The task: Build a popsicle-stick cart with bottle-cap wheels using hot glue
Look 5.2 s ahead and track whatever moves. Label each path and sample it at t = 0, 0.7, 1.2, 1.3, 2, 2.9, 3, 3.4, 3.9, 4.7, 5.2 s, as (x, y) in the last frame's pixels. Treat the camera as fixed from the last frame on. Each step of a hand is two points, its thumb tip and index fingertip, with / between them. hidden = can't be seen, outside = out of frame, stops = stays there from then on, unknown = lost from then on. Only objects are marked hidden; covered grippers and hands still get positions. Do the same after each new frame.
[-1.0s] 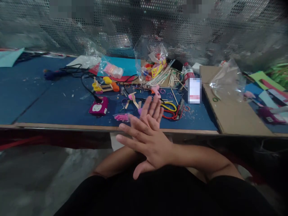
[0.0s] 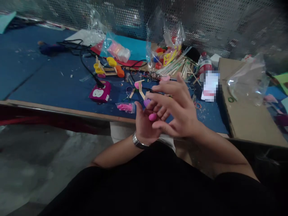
lump of pink clay: (153, 117) (149, 120) (170, 93) (168, 90) (165, 88) (160, 94) stops
popsicle-stick cart with pink and purple wheels: (142, 94) (142, 94) (142, 94) (142, 94) (144, 93) (150, 103) stops
left hand: (137, 97)/(158, 91) (130, 97)/(154, 92) (139, 92)/(132, 66) (137, 92)/(136, 68) (138, 95)/(143, 73) (142, 104)/(150, 89) (142, 104)/(150, 89) (143, 104)/(149, 91) stops
right hand: (147, 129)/(140, 98) (152, 123)/(140, 116) (164, 101)/(164, 81) (161, 98)/(160, 87) (161, 92)/(159, 86) (155, 100)/(156, 91) (155, 100)/(156, 91) (161, 96)/(156, 92) (159, 96)/(156, 93) (166, 96)/(159, 84) (158, 102)/(153, 89)

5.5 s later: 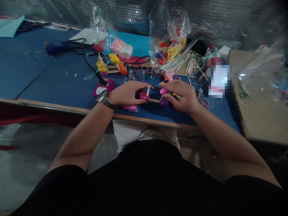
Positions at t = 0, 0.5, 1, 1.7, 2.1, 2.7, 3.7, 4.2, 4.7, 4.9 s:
small clear bag of pink clay: (130, 109) (130, 109) (128, 103) (126, 96) (128, 78) hidden hidden hidden hidden hidden
lump of pink clay: (164, 91) (163, 92) (162, 93) (162, 98) (161, 97) (160, 91) stops
left hand: (147, 102)/(153, 90) (146, 106)/(154, 85) (144, 107)/(149, 90) (130, 101)/(130, 86) (132, 83)/(133, 70) (153, 68)/(162, 75) (155, 93)/(166, 92) (156, 96)/(166, 89) (156, 98)/(166, 92) (156, 99)/(168, 89)
right hand: (161, 98)/(157, 87) (161, 98)/(157, 91) (158, 104)/(157, 84) (157, 109)/(154, 85) (159, 108)/(153, 85) (155, 105)/(155, 80) (159, 98)/(156, 82) (159, 99)/(157, 78) (159, 98)/(155, 80) (159, 98)/(155, 81)

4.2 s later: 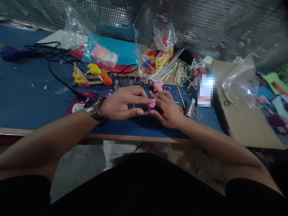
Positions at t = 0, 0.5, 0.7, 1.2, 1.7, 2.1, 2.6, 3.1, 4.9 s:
lump of pink clay: (151, 104) (152, 105) (151, 105) (151, 105) (151, 105) (150, 105) (149, 106) (150, 105) (159, 89)
popsicle-stick cart with pink and purple wheels: (145, 113) (147, 113) (146, 113) (144, 113) (144, 113) (142, 113) (140, 113) (140, 113) (148, 102)
left hand: (145, 115)/(156, 105) (145, 117)/(157, 108) (145, 118)/(158, 105) (145, 112)/(156, 103) (146, 114)/(154, 107) (145, 111)/(154, 104) (129, 88)/(149, 89) (128, 84)/(145, 90) unknown
right hand: (149, 113)/(146, 92) (150, 113)/(144, 93) (149, 112)/(144, 94) (150, 112)/(144, 100) (149, 114)/(144, 101) (150, 113)/(145, 101) (150, 113)/(142, 101) (150, 115)/(143, 97) (157, 106)/(157, 90)

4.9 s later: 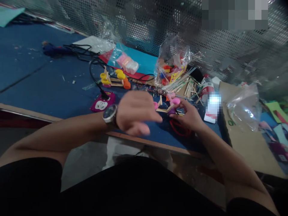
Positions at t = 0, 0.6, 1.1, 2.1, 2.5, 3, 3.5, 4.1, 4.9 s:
lump of pink clay: (176, 101) (133, 80) (131, 81) (127, 81) stops
popsicle-stick cart with pink and purple wheels: (164, 110) (125, 89) (121, 89) stops
right hand: (168, 114)/(170, 100) (136, 95)/(133, 85) (132, 95)/(130, 87) (132, 95)/(131, 83) (171, 87)/(170, 93) (178, 100)/(175, 96) (179, 101)/(177, 100) (181, 99)/(180, 100) (184, 99)/(180, 98)

